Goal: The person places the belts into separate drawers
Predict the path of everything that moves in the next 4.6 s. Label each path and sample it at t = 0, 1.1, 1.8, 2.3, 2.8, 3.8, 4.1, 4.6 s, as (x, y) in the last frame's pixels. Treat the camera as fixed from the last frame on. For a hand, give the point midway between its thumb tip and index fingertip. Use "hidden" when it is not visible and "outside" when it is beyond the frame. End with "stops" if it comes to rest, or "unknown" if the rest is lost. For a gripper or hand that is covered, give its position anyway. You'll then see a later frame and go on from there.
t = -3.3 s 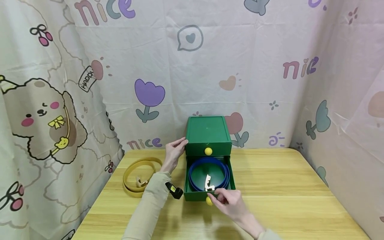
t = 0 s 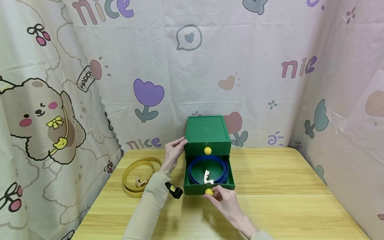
green drawer with yellow knob: (209, 183) (208, 179) (208, 176) (208, 174) (208, 172) (208, 169) stops
right hand: (205, 199) (204, 190) (203, 187) (204, 183) (204, 180) (203, 176) (203, 174) (203, 172)

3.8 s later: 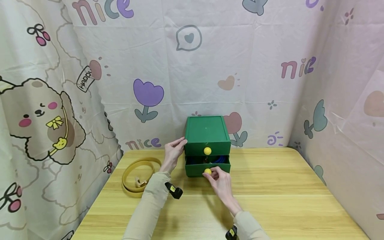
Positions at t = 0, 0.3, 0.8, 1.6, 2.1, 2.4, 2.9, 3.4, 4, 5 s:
green drawer with yellow knob: (208, 169) (208, 168) (208, 167) (208, 165) (207, 164) stops
right hand: (203, 176) (203, 174) (203, 172) (203, 170) (203, 168) (203, 167) stops

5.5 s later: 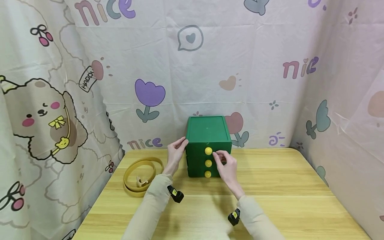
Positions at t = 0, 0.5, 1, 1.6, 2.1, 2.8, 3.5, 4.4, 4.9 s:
left hand: (182, 139) (179, 142) (187, 159) (202, 175) (206, 176) (205, 176) (205, 177) (206, 182) (206, 185)
right hand: (211, 155) (227, 139) stops

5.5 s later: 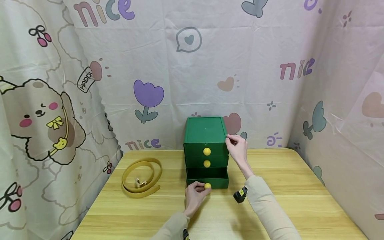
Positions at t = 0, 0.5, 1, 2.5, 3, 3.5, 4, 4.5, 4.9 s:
green drawer with yellow knob: (208, 179) (208, 181) (208, 182) (208, 186) (209, 187) stops
left hand: (205, 190) (205, 192) (205, 194) (206, 202) (206, 204) (206, 206) (207, 208) stops

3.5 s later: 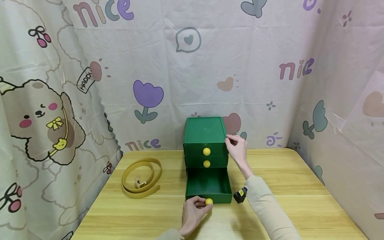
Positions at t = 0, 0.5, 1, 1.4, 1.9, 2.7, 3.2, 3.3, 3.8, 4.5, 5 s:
left hand: (206, 206) (207, 208) (206, 209) (207, 210) (206, 211) (205, 212) (201, 209) (199, 205) (169, 180) (154, 182) (149, 186)

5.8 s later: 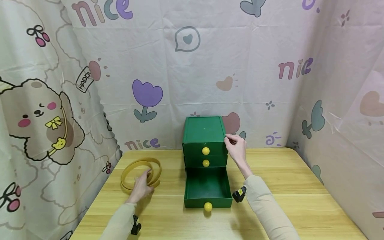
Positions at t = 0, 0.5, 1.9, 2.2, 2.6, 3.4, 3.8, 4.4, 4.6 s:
coiled yellow belt: (141, 176) (142, 176) (142, 175) (143, 175) (147, 174) (156, 168) (157, 169) (161, 174) (166, 176)
left hand: (147, 179) (146, 182) (148, 184) (149, 185) (150, 185) (154, 181) (153, 181) (151, 186) (155, 188)

